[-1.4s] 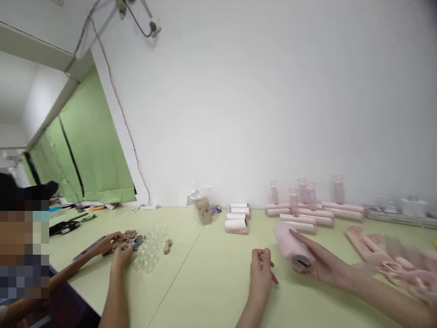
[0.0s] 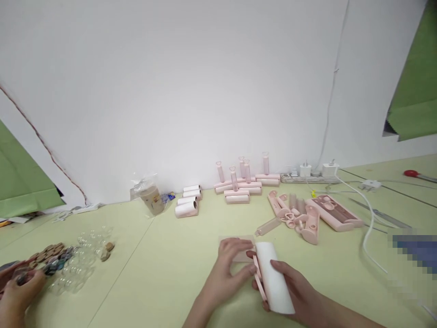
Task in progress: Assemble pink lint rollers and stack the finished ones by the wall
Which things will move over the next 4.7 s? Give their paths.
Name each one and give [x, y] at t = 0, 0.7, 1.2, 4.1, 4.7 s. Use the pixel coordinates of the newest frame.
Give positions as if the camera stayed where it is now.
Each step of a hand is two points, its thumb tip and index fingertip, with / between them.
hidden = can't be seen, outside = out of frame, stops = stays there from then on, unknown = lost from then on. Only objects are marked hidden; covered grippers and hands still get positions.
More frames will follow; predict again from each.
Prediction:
white adhesive roll: [274, 278] [271, 302] [277, 296] [221, 246] [244, 253]
pink roller housing: [276, 202] [276, 202] [276, 202] hidden [255, 249]
pink roller end plug: [261, 287] [264, 325] [265, 306] [229, 267] [256, 276]
left hand: [249, 265]/[251, 246] [247, 254]/[253, 249] [262, 270]/[263, 251] [209, 225]/[219, 229] [230, 231]/[235, 225]
right hand: [265, 258]/[253, 258] [267, 297]/[251, 306] [261, 270]/[257, 298] unknown

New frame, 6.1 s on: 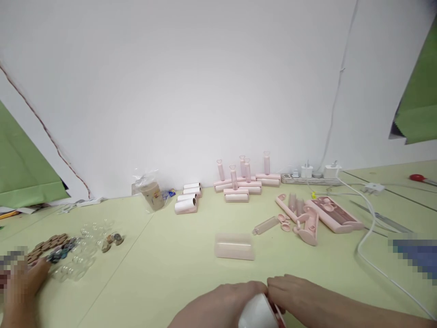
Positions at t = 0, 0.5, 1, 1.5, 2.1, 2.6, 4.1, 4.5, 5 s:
white adhesive roll: [258, 314] [235, 255] [237, 247] [244, 257] [249, 264] [251, 265] [243, 259] [245, 264] [253, 279]
translucent roller cover: [234, 246] [228, 251] [221, 256] [246, 265] [249, 269] [250, 271] [241, 265] [243, 271] [253, 287]
pink roller housing: [276, 312] [249, 253] [246, 235] [244, 243] [248, 251] [249, 253] [251, 252] [251, 256] [252, 266]
translucent pink handle: [266, 225] [266, 225] [266, 225] [264, 227] [262, 229] [252, 240] [242, 240] [245, 245] [248, 251]
left hand: outside/[267, 298] [252, 256]/[235, 229] [239, 264]/[214, 218] [242, 275]/[227, 233] [244, 276]/[233, 238] [245, 279]/[235, 241] [232, 257]/[244, 241] [234, 263]/[243, 246] [241, 294]/[236, 252]
right hand: [281, 326]/[275, 323] [255, 268]/[249, 243] [249, 247]/[243, 236] [249, 247]/[242, 243] [261, 225]/[255, 222] [256, 243]/[253, 240] [248, 239]/[251, 240] [249, 231]/[256, 240] [249, 222]/[235, 218]

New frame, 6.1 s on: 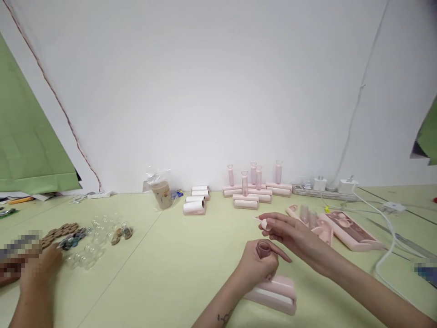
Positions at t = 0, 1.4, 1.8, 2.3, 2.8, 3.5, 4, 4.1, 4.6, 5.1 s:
white adhesive roll: [270, 298] [269, 297] [273, 298] [267, 293] [293, 195] [285, 198] stops
translucent roller cover: [268, 304] [267, 303] [271, 304] [266, 300] [293, 198] [285, 200] stops
pink roller housing: [274, 287] [273, 284] [278, 285] [268, 282] [292, 189] [285, 192] stops
translucent pink handle: [264, 256] [266, 262] [268, 263] [264, 263] [290, 179] [286, 179] stops
pink loop handle cap: [264, 223] [267, 236] [266, 237] [264, 239] [287, 167] stops
white adhesive roll: [193, 207] [193, 207] [193, 207] [193, 207] [193, 207] [193, 206] [259, 251] [270, 261] [275, 254] [276, 257]
translucent roller cover: [195, 212] [195, 212] [195, 212] [195, 212] [195, 212] [194, 211] [250, 260] [253, 265] [250, 237] [231, 242]
left hand: [274, 258]/[288, 263] [278, 250]/[282, 258] [263, 233]/[273, 251] [236, 229]/[267, 242] [199, 221]/[196, 220] [203, 210]/[182, 205] [260, 267]/[253, 224] [270, 279]/[270, 236] [257, 254]/[255, 216] [242, 255]/[218, 232]
right hand: [269, 222]/[262, 221] [252, 237]/[236, 247] [249, 239]/[241, 256] [263, 249]/[255, 238] [281, 170]/[281, 168] [297, 217]/[292, 217] [265, 235]/[251, 250] [263, 236]/[251, 254] [270, 236]/[256, 239] [267, 245]/[257, 243]

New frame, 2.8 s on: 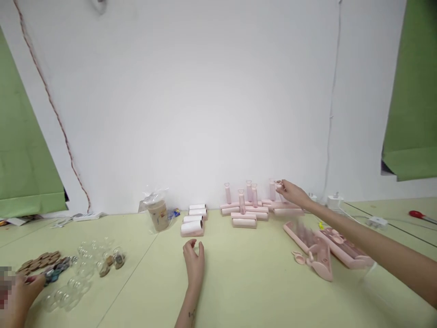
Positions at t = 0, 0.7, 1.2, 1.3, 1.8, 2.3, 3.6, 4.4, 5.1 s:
white adhesive roll: [191, 228] [191, 227] [264, 273] [276, 284] [280, 275] [281, 278] [286, 308] [271, 259] [271, 280]
translucent roller cover: [193, 233] [193, 232] [256, 285] [260, 290] [255, 257] [234, 266] [228, 267] stops
pink roller end plug: hidden hidden hidden hidden [265, 279] [266, 282] [272, 323] [288, 256] [278, 299]
left hand: [199, 243]/[196, 242] [202, 231]/[180, 226] [265, 292]/[254, 244] [276, 304]/[271, 256] [261, 276]/[255, 235] [244, 280]/[218, 254] [267, 289]/[267, 267] [254, 251]/[264, 251] [254, 262]/[265, 261]
right hand: [274, 187]/[275, 185] [295, 235]/[290, 235] [267, 255]/[254, 272] [265, 257]/[255, 277] [271, 256]/[258, 260] [269, 266]/[259, 264] [270, 293]/[268, 324] [287, 247]/[281, 247] [274, 295]/[258, 277]

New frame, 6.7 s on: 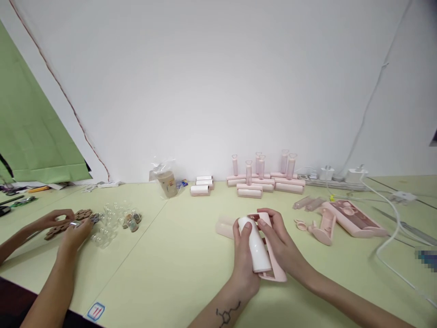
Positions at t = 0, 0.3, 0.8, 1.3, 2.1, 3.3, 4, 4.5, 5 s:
white adhesive roll: [255, 245] [259, 250] [274, 282] [273, 286] [264, 256] [270, 256] [274, 258] stops
translucent roller cover: [225, 228] [225, 228] [225, 228] [225, 228] [225, 228] [272, 263] stops
pink roller housing: [272, 249] [274, 256] [292, 292] [294, 296] [278, 251] [271, 242] [273, 247] stops
translucent pink handle: [302, 202] [302, 202] [302, 202] [302, 202] [302, 202] [302, 202] [302, 202] [302, 202] [302, 214]
pink loop handle cap: [302, 225] [302, 225] [302, 225] [302, 225] [302, 225] [302, 225] [280, 214] [330, 201] [326, 213]
left hand: [249, 222]/[250, 220] [278, 247]/[258, 223] [289, 319]/[292, 276] outside/[284, 277] [267, 251]/[246, 215] [268, 272]/[254, 240] stops
right hand: [261, 218]/[257, 214] [269, 222]/[266, 223] [301, 287]/[290, 288] [301, 288]/[297, 294] [275, 251]/[264, 236] [272, 244]/[266, 242] [275, 218]/[278, 221] [321, 199]/[321, 198] unknown

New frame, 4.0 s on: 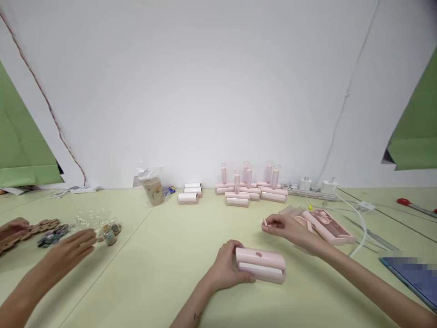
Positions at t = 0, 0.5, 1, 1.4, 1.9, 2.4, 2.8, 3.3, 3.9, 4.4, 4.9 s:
translucent roller cover: [261, 277] [261, 275] [262, 278] [260, 276] [261, 276] [260, 273] [261, 276] [262, 276] [257, 275] [255, 278] [262, 295]
pink roller housing: [261, 259] [259, 257] [261, 258] [260, 257] [261, 258] [257, 257] [259, 258] [261, 259] [263, 264] [264, 270] [262, 271]
translucent pink handle: [286, 211] [286, 211] [286, 224] [286, 237] [280, 235] [271, 233] [265, 239] [262, 243] [259, 239] [262, 241] [259, 245]
pink loop handle cap: [267, 224] [310, 211] [307, 223] [305, 234] [301, 249] hidden hidden hidden hidden [272, 238] hidden
left hand: [255, 284]/[243, 251] [253, 282]/[243, 251] [254, 284]/[243, 251] [254, 286]/[242, 251] [254, 283]/[243, 251] [251, 278]/[242, 250] [254, 282]/[243, 251] [254, 281]/[244, 250] [252, 270]/[248, 238] [277, 299]/[243, 248] [263, 298]/[241, 235]
right hand: [262, 228]/[265, 231] [303, 209]/[302, 208] unknown

